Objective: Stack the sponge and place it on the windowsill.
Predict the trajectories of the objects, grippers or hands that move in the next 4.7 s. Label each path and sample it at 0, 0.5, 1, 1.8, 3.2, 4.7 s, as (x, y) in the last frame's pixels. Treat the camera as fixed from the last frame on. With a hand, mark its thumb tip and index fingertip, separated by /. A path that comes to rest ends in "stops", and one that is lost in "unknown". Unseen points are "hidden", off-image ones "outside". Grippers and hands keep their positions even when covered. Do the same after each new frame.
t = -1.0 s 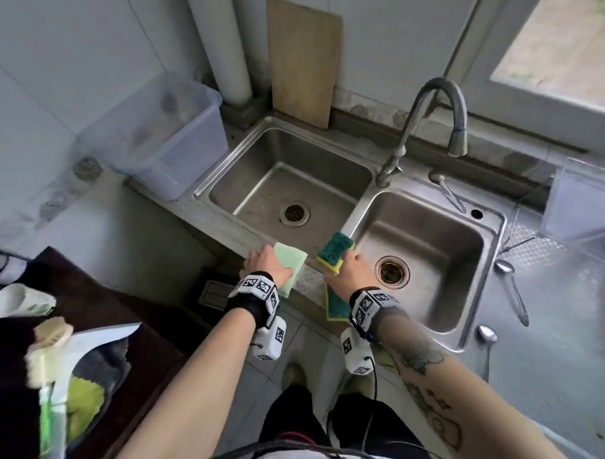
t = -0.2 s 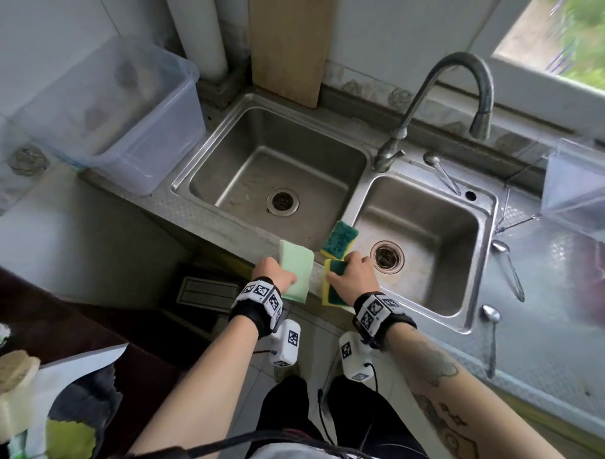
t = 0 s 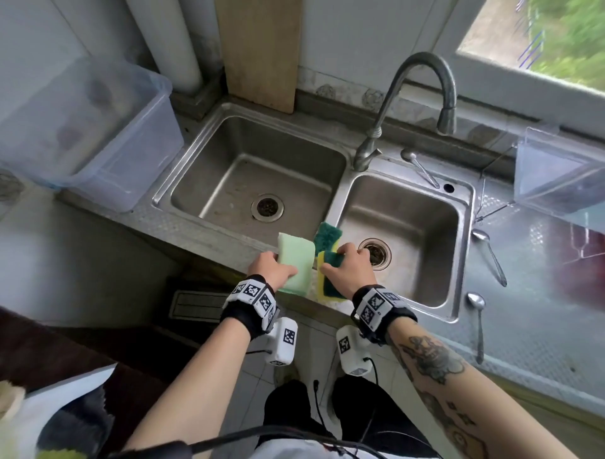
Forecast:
light green sponge: (296, 262) (436, 233) (535, 178) (525, 148) (524, 179) (524, 179)
yellow and green scouring sponge: (329, 275) (499, 233) outside (567, 154) (545, 148) (543, 162)
yellow and green scouring sponge: (327, 238) (327, 238) (327, 238) (327, 238) (329, 236) (561, 130)
left hand: (296, 271)/(285, 266) (459, 237)/(435, 220) (566, 178)/(540, 164) (542, 147)/(535, 138) (336, 246)/(312, 236) (558, 145)/(557, 126)
right hand: (323, 264)/(339, 252) (501, 214)/(516, 206) (603, 168)/outside (567, 139)/(580, 138) (549, 138)/(570, 144) (588, 126)/(579, 133)

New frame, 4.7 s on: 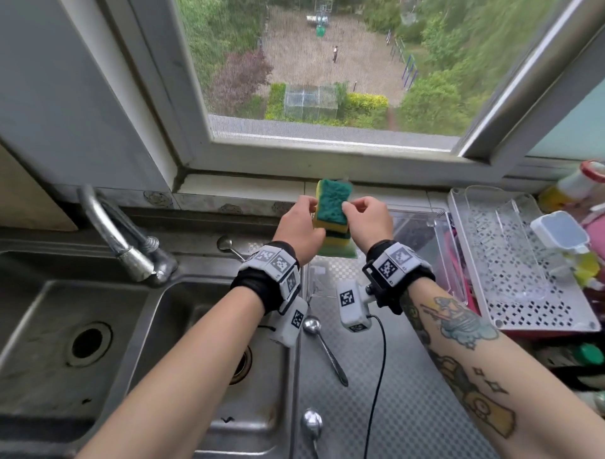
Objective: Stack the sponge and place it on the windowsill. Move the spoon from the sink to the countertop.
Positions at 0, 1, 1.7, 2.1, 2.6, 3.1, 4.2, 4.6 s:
metal spoon: (233, 251) (233, 251) (233, 251) (233, 251) (231, 249) (242, 253) (302, 454) outside
metal spoon: (325, 348) (325, 348) (325, 348) (325, 348) (317, 331) (318, 332) (312, 447) (314, 457)
left hand: (321, 229)/(319, 206) (317, 235)/(316, 218) (281, 275)/(279, 261) (260, 296)/(259, 283) (254, 259)/(240, 263) (253, 261)/(252, 272) outside outside
right hand: (347, 200)/(346, 206) (345, 204)/(351, 214) (361, 259)/(359, 267) (326, 342)/(332, 341) (321, 341)/(325, 342) (322, 341)/(326, 342) outside (324, 456)/outside

